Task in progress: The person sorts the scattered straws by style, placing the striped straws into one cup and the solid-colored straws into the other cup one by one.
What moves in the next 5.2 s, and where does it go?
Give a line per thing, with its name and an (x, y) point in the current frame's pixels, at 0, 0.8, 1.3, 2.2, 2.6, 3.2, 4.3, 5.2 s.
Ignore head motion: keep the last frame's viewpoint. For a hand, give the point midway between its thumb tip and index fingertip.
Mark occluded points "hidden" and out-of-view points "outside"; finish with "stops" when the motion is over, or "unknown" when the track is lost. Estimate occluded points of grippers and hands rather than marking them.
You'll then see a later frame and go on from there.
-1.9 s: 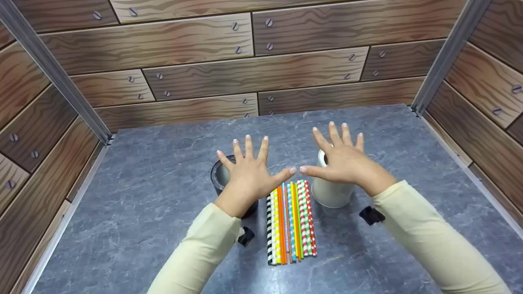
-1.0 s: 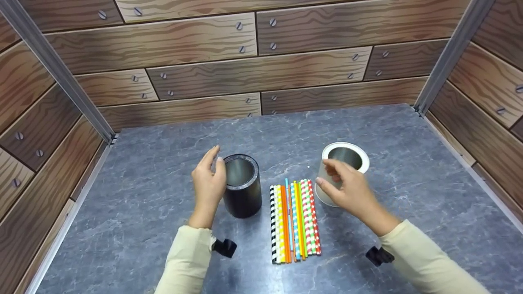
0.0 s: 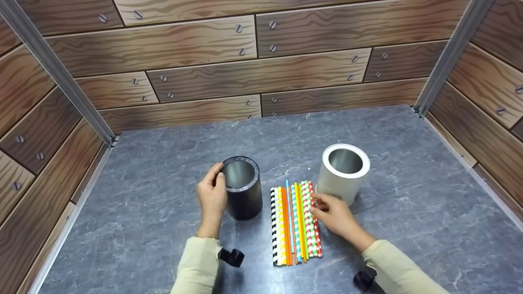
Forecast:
red straw with white dots: (315, 220) (311, 218) (308, 221) (308, 216) (304, 207) (299, 189) (281, 149) (261, 159)
right hand: (316, 204) (308, 207) (307, 206) (307, 202) (305, 192) (301, 181) (286, 147) (267, 164)

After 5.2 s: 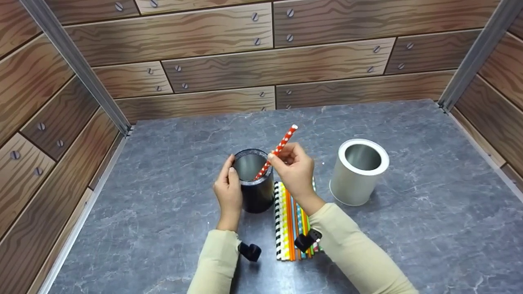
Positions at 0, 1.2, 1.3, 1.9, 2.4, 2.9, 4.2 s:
red straw with white dots: (275, 153) (264, 167) stops
green and white striped straw: (314, 185) (314, 185) (314, 185) (314, 185) (314, 185) (314, 185) (314, 212)
right hand: (281, 158) (270, 167) (270, 167) (288, 169) (309, 173) (316, 182) (313, 190)

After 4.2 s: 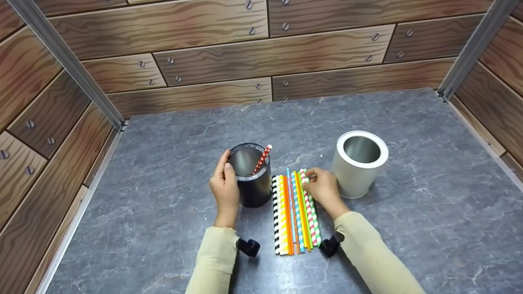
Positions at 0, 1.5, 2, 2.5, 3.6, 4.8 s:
green and white striped straw: (312, 207) (307, 202) (301, 192) (296, 177) (297, 150) (273, 159)
right hand: (312, 183) (311, 173) (306, 162) (306, 150) (320, 138) (295, 155)

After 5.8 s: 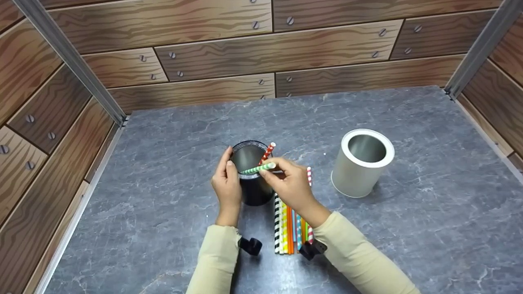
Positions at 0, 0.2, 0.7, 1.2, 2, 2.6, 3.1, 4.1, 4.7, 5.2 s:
right hand: (268, 172) (265, 173) (264, 173) (280, 173) (309, 179) (313, 181) (313, 184) (317, 181) (314, 178) (310, 174)

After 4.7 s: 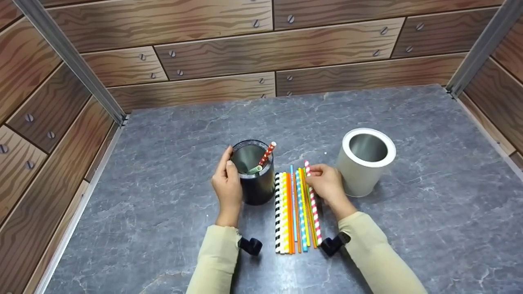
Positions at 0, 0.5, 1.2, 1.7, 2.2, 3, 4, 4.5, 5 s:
pink and white striped straw: (314, 204) (309, 200) (306, 191) (312, 178) (313, 161) (304, 151) (275, 159) (263, 165) (260, 167)
right hand: (315, 178) (311, 173) (315, 164) (328, 154) (335, 144) (332, 149) (298, 160) (280, 167) (274, 169)

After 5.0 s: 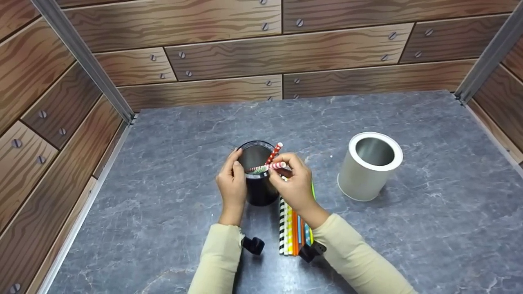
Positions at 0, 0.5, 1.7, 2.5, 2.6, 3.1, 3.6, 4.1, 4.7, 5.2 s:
blue and white striped straw: (307, 230) (307, 230) (307, 230) (305, 213) (304, 212) (301, 212) (302, 212) stops
right hand: (280, 170) (283, 173) (307, 181) (306, 187) (305, 187) (305, 187) (305, 189) (305, 186) stops

